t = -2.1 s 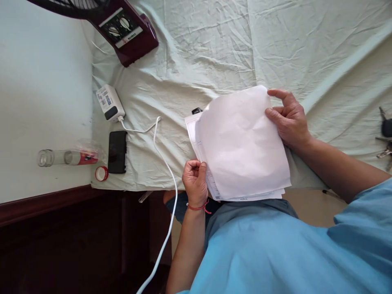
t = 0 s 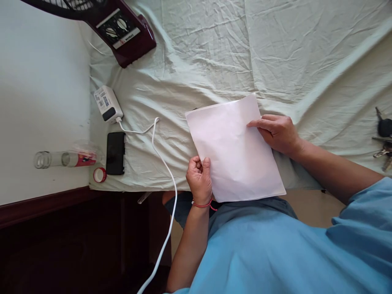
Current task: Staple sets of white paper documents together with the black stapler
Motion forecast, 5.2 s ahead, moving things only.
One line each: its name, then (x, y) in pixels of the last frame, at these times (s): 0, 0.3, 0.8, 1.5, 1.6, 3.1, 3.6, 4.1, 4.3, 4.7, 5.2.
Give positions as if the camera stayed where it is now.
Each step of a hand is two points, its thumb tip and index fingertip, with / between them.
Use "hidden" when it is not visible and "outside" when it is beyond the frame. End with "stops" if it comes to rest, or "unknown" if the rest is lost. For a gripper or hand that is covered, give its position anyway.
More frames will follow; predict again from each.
stack of white paper documents: (236, 149) (234, 150) (232, 147) (240, 154) (242, 154) (251, 163) (251, 165) (253, 168) stops
left hand: (208, 157)/(204, 159) (206, 156)/(203, 161) (204, 156)/(201, 162) (207, 154)/(198, 148) (207, 154)/(199, 150) (203, 152)/(204, 144) (202, 155)/(202, 146) (203, 157)/(205, 152) (205, 158)/(208, 154) (204, 161)/(210, 156) (200, 160)/(204, 156)
right hand: (257, 125)/(246, 126) (257, 122)/(253, 101) (253, 121)/(255, 102) (246, 135)/(257, 135) (246, 133)/(260, 134) (248, 135)/(265, 135) (249, 136)/(265, 137) (249, 138)/(266, 139) (249, 139)/(266, 139) (249, 143)/(269, 140) (249, 143)/(267, 139)

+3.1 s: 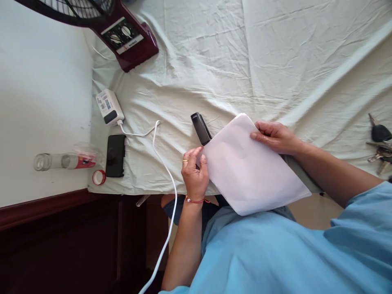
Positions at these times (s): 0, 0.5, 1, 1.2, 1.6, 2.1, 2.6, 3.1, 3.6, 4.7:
stack of white paper documents: (250, 167) (250, 168) (252, 172) (251, 172) (251, 173) (251, 173) (250, 173) (251, 173) (251, 175) (252, 178)
left hand: (203, 155)/(204, 147) (202, 158)/(202, 149) (203, 160)/(205, 155) (205, 161)/(208, 157) (204, 164)/(210, 159) (200, 163)/(204, 159) (201, 161)/(200, 153) (201, 161)/(204, 158) (204, 160)/(207, 161) (209, 163)/(213, 160)
right hand: (247, 139)/(264, 139) (248, 140)/(263, 141) (248, 142)/(264, 143) (248, 143)/(265, 143) (248, 147)/(267, 143) (248, 147)/(266, 143) (247, 149)/(265, 144) (247, 149)/(266, 144) (248, 149)/(269, 143) (248, 128)/(241, 126)

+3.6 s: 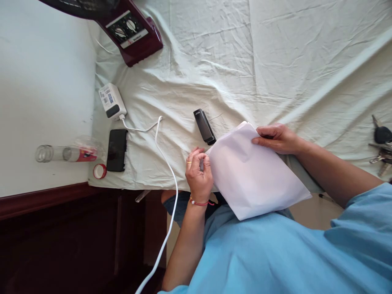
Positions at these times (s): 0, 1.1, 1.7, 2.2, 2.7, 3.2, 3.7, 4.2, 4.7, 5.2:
stack of white paper documents: (252, 172) (253, 175) (251, 182) (249, 183) (249, 182) (249, 170) (248, 167) (252, 170) (260, 164) (259, 159)
left hand: (205, 157)/(208, 158) (211, 159)/(215, 156) (212, 165)/(218, 162) (208, 168)/(195, 153) (208, 164)/(217, 166) (198, 162)/(207, 168) (213, 157)/(214, 156) (218, 156)/(219, 157) (211, 143)/(207, 149) (206, 142)/(205, 146)
right hand: (250, 146)/(272, 141) (252, 125)/(244, 123) (227, 148)/(224, 148) (228, 145)/(228, 149) (229, 145)/(229, 149) (258, 149)/(254, 147) (256, 154)/(257, 150) (252, 157)/(256, 157) (254, 142)/(262, 148) (260, 126)/(266, 132)

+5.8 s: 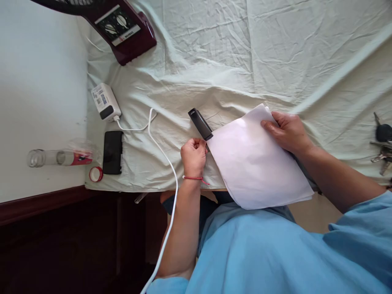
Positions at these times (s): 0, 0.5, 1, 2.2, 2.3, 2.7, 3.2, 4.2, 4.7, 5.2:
stack of white paper documents: (257, 160) (258, 159) (258, 164) (245, 128) (246, 133) (241, 138) (241, 137) (229, 132) (242, 123) (242, 140)
left hand: (204, 140)/(203, 143) (203, 145)/(206, 132) (205, 149)/(192, 135) (219, 155)/(219, 152) (220, 155)/(220, 154) (219, 160)/(215, 155) (216, 161)/(209, 156) (199, 164)/(186, 151) (192, 168)/(184, 157) (202, 162)/(194, 152)
right hand: (262, 123)/(271, 129) (262, 123)/(272, 129) (258, 128)/(261, 132) (263, 118)/(261, 113) (264, 116)/(261, 113) (264, 117)/(256, 120) (260, 122)/(260, 121) (311, 88)/(277, 105) (277, 123)/(288, 105) (263, 132)/(269, 121)

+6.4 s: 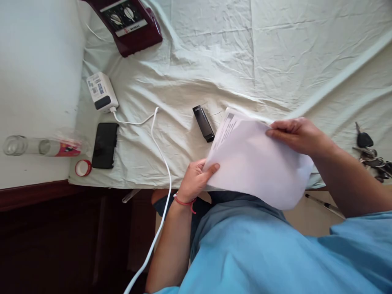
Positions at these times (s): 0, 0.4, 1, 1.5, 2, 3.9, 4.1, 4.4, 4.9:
stack of white paper documents: (258, 158) (251, 152) (246, 142) (246, 143) (246, 148) stops
left hand: (223, 163)/(221, 168) (205, 152)/(205, 156) (210, 153)/(205, 164) (206, 153)/(197, 147) (205, 156)/(178, 139) (229, 170)/(194, 141) (221, 165)/(181, 140) (218, 162)/(186, 141) (218, 161)/(184, 140)
right hand: (264, 134)/(269, 142) (258, 135)/(276, 138) (261, 124)/(271, 133) (259, 126)/(273, 134) (257, 130)/(274, 136) (255, 131)/(271, 138) unknown

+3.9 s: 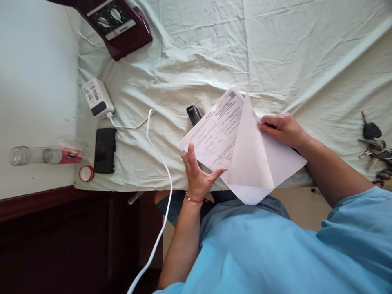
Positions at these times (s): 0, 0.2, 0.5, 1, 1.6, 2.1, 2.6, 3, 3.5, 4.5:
left hand: (227, 170)/(189, 142) (218, 165)/(176, 142) (216, 162)/(181, 142) (216, 161)/(180, 141) (207, 158)/(195, 150) (216, 170)/(216, 172) (235, 186)/(238, 166) (229, 174)/(237, 165) (217, 167)/(218, 157) (209, 164)/(192, 151)

